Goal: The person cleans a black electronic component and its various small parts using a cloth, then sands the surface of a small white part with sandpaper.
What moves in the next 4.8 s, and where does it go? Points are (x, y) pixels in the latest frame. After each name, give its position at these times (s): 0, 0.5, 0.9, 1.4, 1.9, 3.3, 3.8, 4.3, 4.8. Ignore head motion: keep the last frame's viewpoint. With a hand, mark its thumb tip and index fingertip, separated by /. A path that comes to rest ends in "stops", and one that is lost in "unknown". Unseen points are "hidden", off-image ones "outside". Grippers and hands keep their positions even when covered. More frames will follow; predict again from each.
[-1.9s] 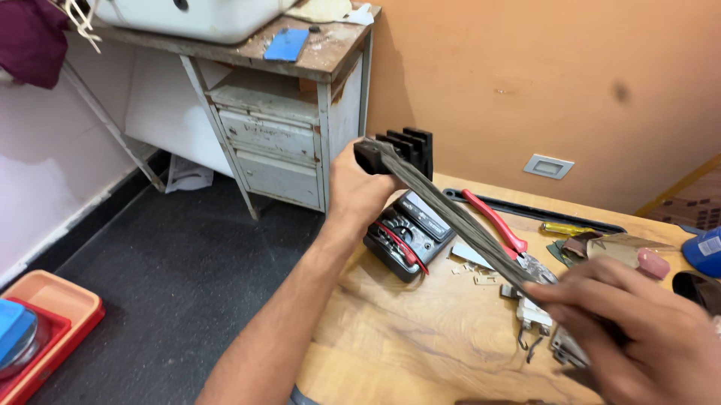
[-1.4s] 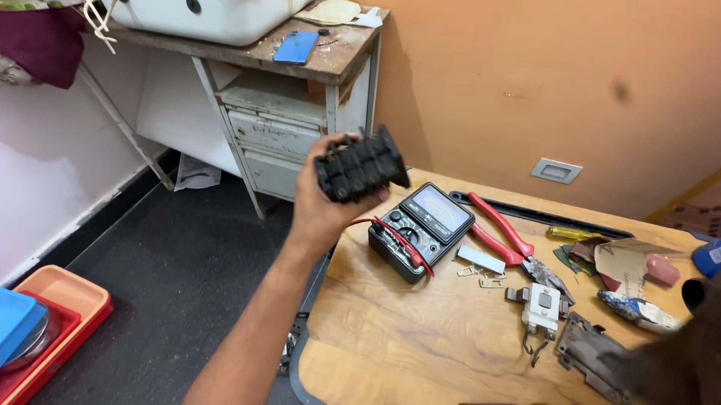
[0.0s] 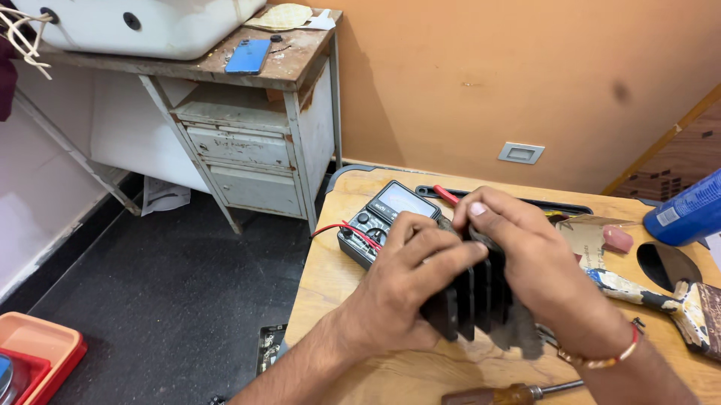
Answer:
black ribbed plastic housing: (467, 292) (448, 281) (428, 273) (433, 252) (431, 268) (467, 283) (449, 272) (463, 246) (455, 252)
dirty grey cloth: (513, 315) (526, 266) (476, 262) (477, 313) (495, 306) (536, 267) (489, 283) (482, 305) (494, 271)
left hand: (462, 326)/(481, 259) (466, 329)/(443, 235) (454, 326)/(448, 237) (390, 275)/(443, 238) (414, 281)/(457, 249) (435, 296)/(463, 277) (446, 292)/(468, 260) (461, 259)/(454, 245) (426, 214)/(458, 210)
right hand: (481, 205)/(466, 226) (539, 178)/(515, 189) (521, 209)/(453, 168) (486, 200)/(444, 213) (506, 257)/(499, 230) (564, 153)/(522, 199) (531, 245)/(497, 199) (513, 222)/(491, 190) (493, 221)/(492, 196)

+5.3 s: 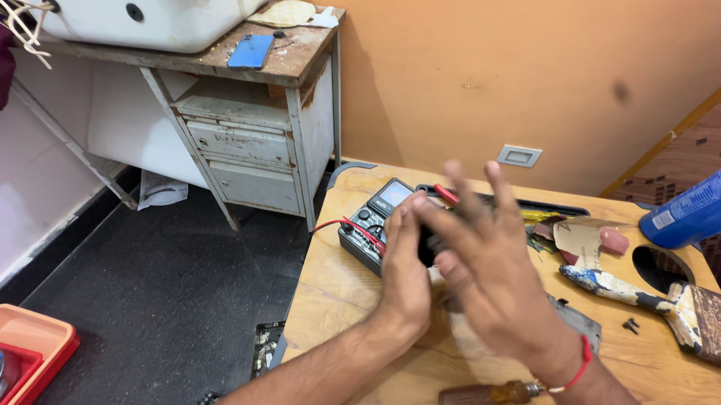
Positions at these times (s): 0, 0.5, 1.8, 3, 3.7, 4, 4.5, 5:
black ribbed plastic housing: (430, 245) (488, 282) (490, 245) (482, 261) (481, 280) (461, 267) (467, 287) (467, 299)
dirty grey cloth: (473, 214) (525, 273) (531, 246) (519, 249) (510, 267) (470, 226) (481, 254) (486, 258)
left hand: (405, 212)/(426, 196) (472, 227)/(480, 248) (472, 225)/(465, 228) (491, 274)/(474, 242) (474, 285)/(480, 233) (466, 277)/(459, 225) (470, 297)/(465, 239) (464, 302)/(478, 247)
right hand: (449, 252)/(427, 205) (541, 184)/(507, 219) (576, 182)/(521, 186) (548, 184)/(519, 199) (513, 193)/(509, 225) (475, 262)/(470, 206) (486, 285)/(484, 267) (505, 299)/(481, 277)

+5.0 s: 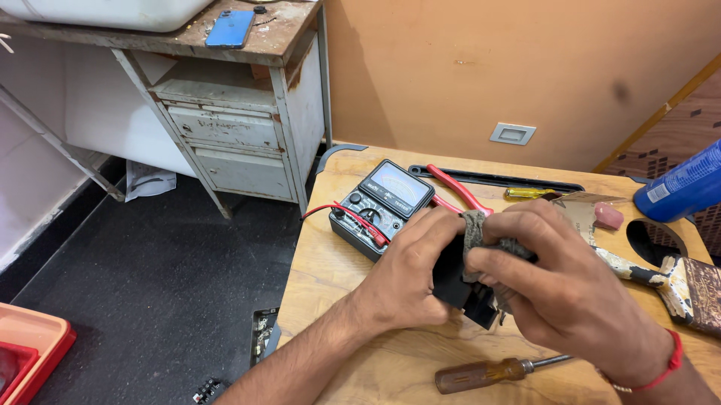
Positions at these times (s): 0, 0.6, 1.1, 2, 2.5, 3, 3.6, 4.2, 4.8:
black ribbed plastic housing: (460, 283) (467, 272) (467, 275) (458, 279) (473, 274) (475, 267) (457, 282) (465, 277) (440, 266)
dirty grey cloth: (479, 242) (522, 259) (502, 264) (508, 282) (531, 264) (587, 254) (498, 271) (532, 280) (459, 263)
left hand: (457, 286)/(471, 230) (462, 286)/(464, 227) (457, 290)/(465, 225) (461, 278)/(467, 233) (473, 297)/(467, 251) (470, 281)/(465, 243) (468, 297)/(468, 237) (462, 265)/(471, 227) (459, 257)/(448, 213)
right hand: (498, 283)/(474, 261) (537, 254)/(531, 237) (510, 234)/(505, 220) (496, 266)/(496, 254) (546, 222)/(541, 227) (630, 254)/(623, 239) (500, 293)/(503, 252) (507, 279)/(548, 266) (467, 286)/(470, 243)

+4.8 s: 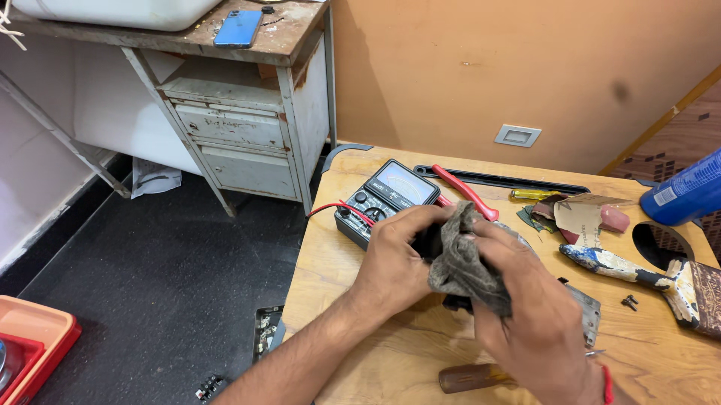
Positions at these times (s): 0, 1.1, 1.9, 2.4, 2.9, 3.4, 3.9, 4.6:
black ribbed plastic housing: (445, 264) (465, 261) (467, 261) (477, 261) (490, 261) (469, 269) (485, 282) (466, 271)
dirty grey cloth: (464, 261) (577, 252) (492, 243) (450, 239) (538, 254) (495, 232) (501, 242) (498, 259)
left hand: (463, 255)/(452, 212) (435, 213)/(479, 224) (462, 241)/(452, 211) (468, 258)/(453, 210) (494, 299)/(422, 179) (514, 287)/(428, 189) (521, 314)/(447, 189) (505, 298)/(434, 187)
right hand: (471, 284)/(475, 241) (671, 214)/(639, 214) (474, 170)/(481, 209) (452, 221)/(433, 179) (514, 173)/(528, 173) (508, 245)/(477, 233) (494, 253)/(476, 235) (511, 270)/(493, 252)

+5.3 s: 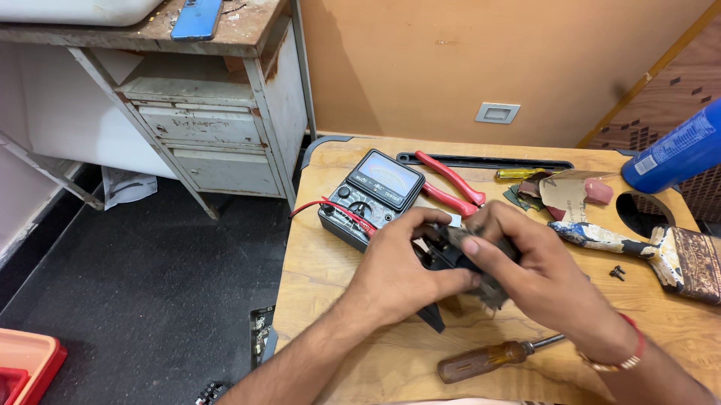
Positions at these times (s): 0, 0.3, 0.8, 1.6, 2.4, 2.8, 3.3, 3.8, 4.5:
black ribbed plastic housing: (448, 264) (448, 262) (435, 243) (449, 264) (448, 265) (463, 290) (476, 252) (440, 244) (452, 237)
dirty grey cloth: (479, 256) (486, 266) (481, 277) hidden (507, 277) (502, 311) (504, 204) (525, 235) (569, 231)
left hand: (476, 283)/(447, 223) (475, 284)/(448, 222) (461, 260)/(441, 202) (466, 275)/(415, 164) (477, 293)/(423, 203) (482, 303)/(444, 229) (495, 304)/(458, 204) (466, 277)/(444, 208) (485, 292)/(427, 209)
right hand: (468, 245)/(489, 256) (473, 254)/(492, 261) (502, 258)/(516, 262) (432, 196)/(416, 190) (519, 245)/(512, 224) (455, 208)/(459, 212) (527, 171)/(500, 196) (421, 309)/(438, 256) (616, 164)/(612, 153)

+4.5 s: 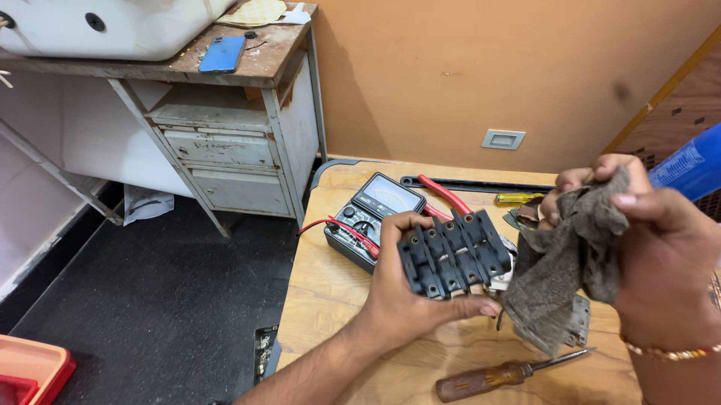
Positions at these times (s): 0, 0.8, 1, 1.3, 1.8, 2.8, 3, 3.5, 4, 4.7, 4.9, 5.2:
black ribbed plastic housing: (453, 256) (430, 215) (444, 219) (440, 225) (430, 225) (426, 226) (427, 226) (409, 226) (401, 229) (389, 227) (396, 228) (404, 225)
dirty grey cloth: (563, 253) (436, 268) (462, 274) (489, 271) (461, 274) (434, 279) (450, 283) (487, 287) (416, 266) (455, 285) (465, 273) (445, 277)
left hand: (484, 309)/(430, 229) (370, 213)/(439, 222) (391, 216)/(449, 220) (399, 222)/(444, 221) (391, 219)/(429, 220) (358, 219)/(446, 215) (355, 218)/(440, 211) (342, 213)/(437, 218) (344, 221)/(416, 213) (311, 223)/(410, 195) (322, 215)/(420, 202) (355, 216)/(425, 212)
right hand: (604, 192)/(601, 181) (431, 300)/(399, 259) (476, 309)/(442, 277) (509, 269)/(499, 254) (486, 303)/(455, 274) (433, 282)/(428, 253) (441, 295)/(444, 268) (484, 273)/(481, 243) (421, 294)/(397, 260) (457, 284)/(446, 265) (487, 273)/(481, 253) (468, 288)/(464, 257)

